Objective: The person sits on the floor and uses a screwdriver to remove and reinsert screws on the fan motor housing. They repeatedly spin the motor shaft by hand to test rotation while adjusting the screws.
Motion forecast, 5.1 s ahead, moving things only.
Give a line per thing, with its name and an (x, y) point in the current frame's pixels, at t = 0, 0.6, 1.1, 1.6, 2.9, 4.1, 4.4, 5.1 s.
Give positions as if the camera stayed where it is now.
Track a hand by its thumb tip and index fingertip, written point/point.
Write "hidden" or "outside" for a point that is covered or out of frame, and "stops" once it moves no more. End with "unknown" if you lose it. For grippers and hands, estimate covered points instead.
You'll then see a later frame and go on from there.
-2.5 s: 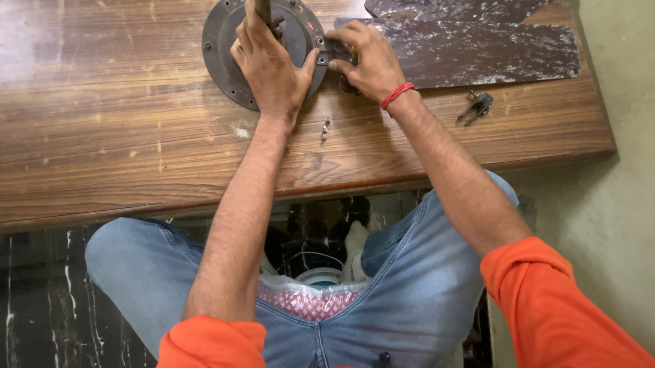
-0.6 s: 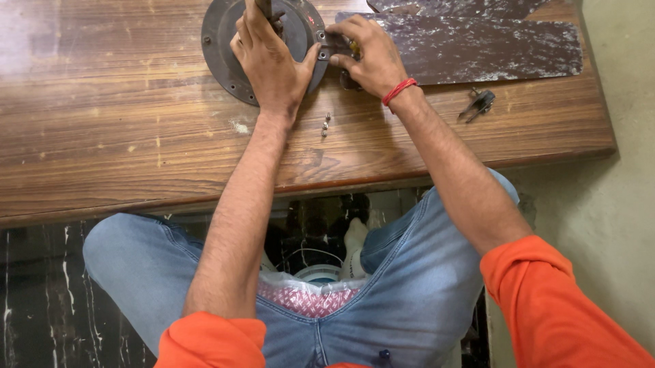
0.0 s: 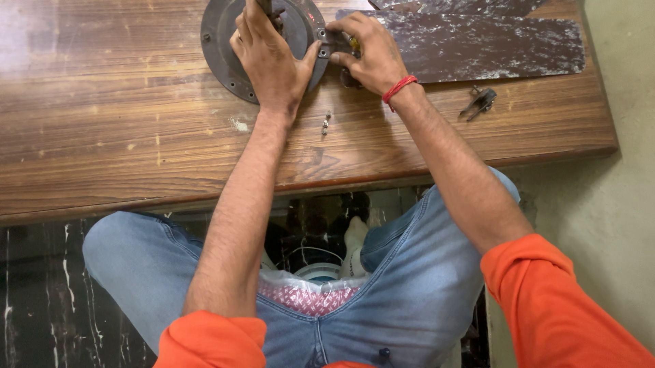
small metal screw: (329, 116) (329, 116) (326, 111) (325, 79) (321, 27) stops
right hand: (330, 61)/(328, 30) (331, 53)/(331, 21) (334, 119)/(323, 108) (331, 82)/(329, 76) (327, 27)/(328, 17) (319, 30)/(328, 21) (325, 28)/(325, 15) (322, 11)/(329, 10)

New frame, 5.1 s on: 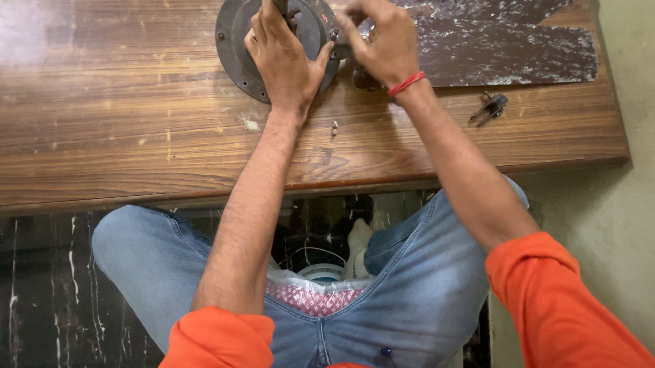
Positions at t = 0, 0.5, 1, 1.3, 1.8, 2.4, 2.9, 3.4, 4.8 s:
yellow screwdriver: hidden (385, 22) (368, 18) (364, 13) (358, 13) (350, 11) (348, 11) (344, 13) (344, 16)
right hand: (337, 14)/(343, 13) (382, 15)/(378, 3) outside outside (372, 2)/(374, 8) outside/(361, 5) outside/(363, 14) outside/(357, 1) (357, 7)/(365, 7)

